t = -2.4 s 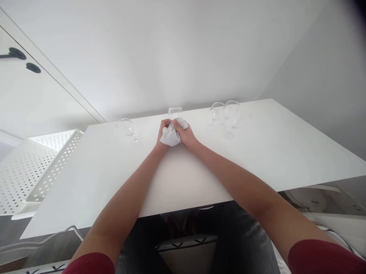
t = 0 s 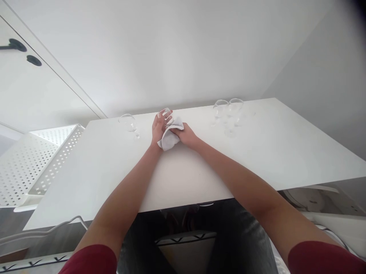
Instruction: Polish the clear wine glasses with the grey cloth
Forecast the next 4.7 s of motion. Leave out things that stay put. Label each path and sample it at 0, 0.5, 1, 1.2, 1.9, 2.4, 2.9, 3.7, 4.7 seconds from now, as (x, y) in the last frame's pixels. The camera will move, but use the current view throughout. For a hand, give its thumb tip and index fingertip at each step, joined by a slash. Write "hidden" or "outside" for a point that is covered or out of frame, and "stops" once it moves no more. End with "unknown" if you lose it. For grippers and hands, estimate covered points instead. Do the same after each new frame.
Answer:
grey cloth: (170, 135) (187, 119) (182, 127) (183, 124) (179, 124) (179, 123) (184, 124) (184, 127) (175, 140)
clear wine glass: (166, 119) (162, 120) (171, 120) (163, 118) (162, 118) (161, 118) (171, 122) (172, 121) (174, 120)
left hand: (161, 113)/(166, 111) (157, 113)/(160, 112) (174, 119)/(167, 111) (166, 115)/(161, 110) (166, 115)/(158, 108) (164, 116)/(158, 109) (177, 125)/(169, 111) (176, 124)/(170, 111) (182, 124)/(174, 111)
right hand: (169, 128)/(170, 129) (186, 120)/(189, 114) (182, 128)/(181, 126) (184, 120)/(184, 117) (185, 111)/(180, 120) (181, 118)/(178, 116) (182, 122)/(183, 119) (185, 118)/(185, 123) (177, 143)/(177, 143)

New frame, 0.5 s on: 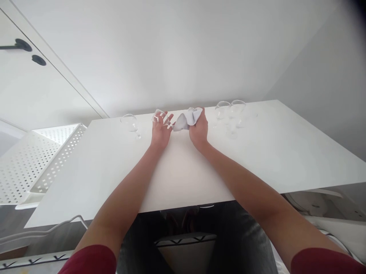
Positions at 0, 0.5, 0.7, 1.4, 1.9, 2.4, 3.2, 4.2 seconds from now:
grey cloth: (188, 119) (183, 128) (184, 124) (180, 125) (180, 124) (185, 125) (184, 128) (176, 141)
clear wine glass: (162, 120) (171, 121) (164, 119) (163, 118) (162, 119) (172, 122) (173, 122) (174, 120)
left hand: (158, 113)/(161, 112) (175, 119)/(167, 111) (167, 115)/(162, 111) (167, 116)/(159, 109) (165, 117)/(159, 109) (178, 125)/(170, 112) (177, 125)/(171, 112) (182, 125)/(175, 112)
right hand: (187, 120)/(189, 114) (183, 128)/(182, 126) (185, 121)/(184, 118) (186, 112)/(181, 121) (181, 119)/(179, 117) (182, 122)/(183, 119) (186, 119)/(185, 124) (178, 143)/(178, 144)

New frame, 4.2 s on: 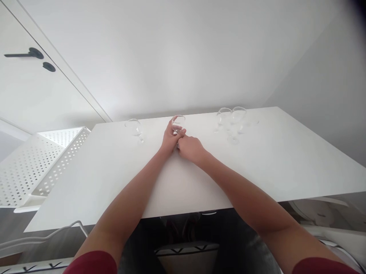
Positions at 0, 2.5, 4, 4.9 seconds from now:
grey cloth: (178, 145) (173, 129) (177, 132) (170, 124)
clear wine glass: (178, 126) (226, 126) stops
clear wine glass: (135, 129) hidden (169, 126) (163, 125)
right hand: (180, 148)/(180, 148) (169, 119)/(172, 121) (179, 129)/(176, 132) (174, 131)/(170, 122)

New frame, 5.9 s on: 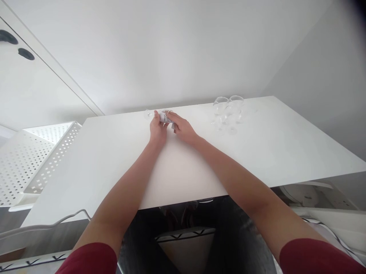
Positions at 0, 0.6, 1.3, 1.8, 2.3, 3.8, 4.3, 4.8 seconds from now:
grey cloth: (166, 119) (172, 116) (173, 116) (173, 121) (185, 113) (180, 113) (174, 119) (180, 115)
clear wine glass: (160, 116) (164, 113) (165, 113) (163, 115) (176, 114) (161, 112) (154, 112) (150, 114)
left hand: (156, 110)/(165, 112) (162, 110)/(165, 108) (169, 113)/(168, 110) (168, 112)/(168, 112) (175, 115)/(176, 108) (175, 116)/(167, 111) (169, 114)/(160, 109) (162, 112)/(154, 108)
right hand: (173, 126)/(166, 114) (175, 125)/(170, 113) (176, 124)/(171, 115) (175, 127)/(174, 123) (186, 104)/(184, 111) (178, 115)/(187, 118) (177, 108)/(174, 119) (194, 103)/(198, 104)

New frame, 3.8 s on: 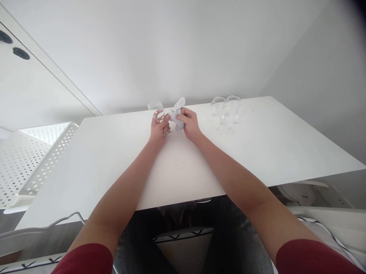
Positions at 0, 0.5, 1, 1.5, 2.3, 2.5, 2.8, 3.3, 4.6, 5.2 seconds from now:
grey cloth: (177, 113) (171, 120) (178, 115) (181, 115) (179, 114) (185, 110) (188, 113) (183, 108) (178, 114) (171, 132)
clear wine glass: (158, 113) (151, 113) (148, 115) (173, 120) (178, 117) (184, 116) (186, 118) (183, 114) (179, 114) (168, 117)
left hand: (172, 117)/(165, 112) (166, 115)/(157, 110) (160, 113)/(151, 109) (183, 124)/(179, 116) (180, 123)/(173, 120) (180, 124)/(173, 119) (183, 126)/(175, 121) (177, 121)/(170, 120) (178, 126)/(171, 119) (162, 112)/(172, 111)
right hand: (175, 116)/(184, 119) (174, 109)/(171, 120) (191, 103)/(195, 105) (180, 109)/(182, 101) (181, 105)/(179, 108) (179, 111)/(186, 102) (190, 102)/(189, 101) (177, 109)/(180, 105) (168, 117)/(173, 113) (167, 124)/(167, 127)

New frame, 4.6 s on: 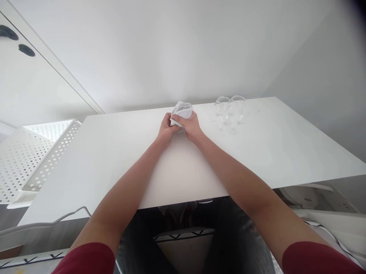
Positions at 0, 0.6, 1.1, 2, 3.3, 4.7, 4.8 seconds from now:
grey cloth: (181, 113) (174, 131) (170, 131) (166, 131) (173, 133) stops
clear wine glass: (182, 113) (171, 115) (165, 114) (158, 115) (164, 113) (156, 113) (154, 114)
left hand: (181, 125)/(174, 118) (166, 110)/(175, 110) (157, 106)/(169, 110) (147, 108)/(164, 112) (158, 106)/(168, 110) (145, 110)/(158, 106) (144, 111)/(158, 107)
right hand: (172, 115)/(176, 112) (171, 123)/(170, 126) (164, 123)/(166, 128) (165, 133)/(162, 128) (167, 123)/(172, 122) (172, 115)/(169, 118) (171, 118)/(168, 121)

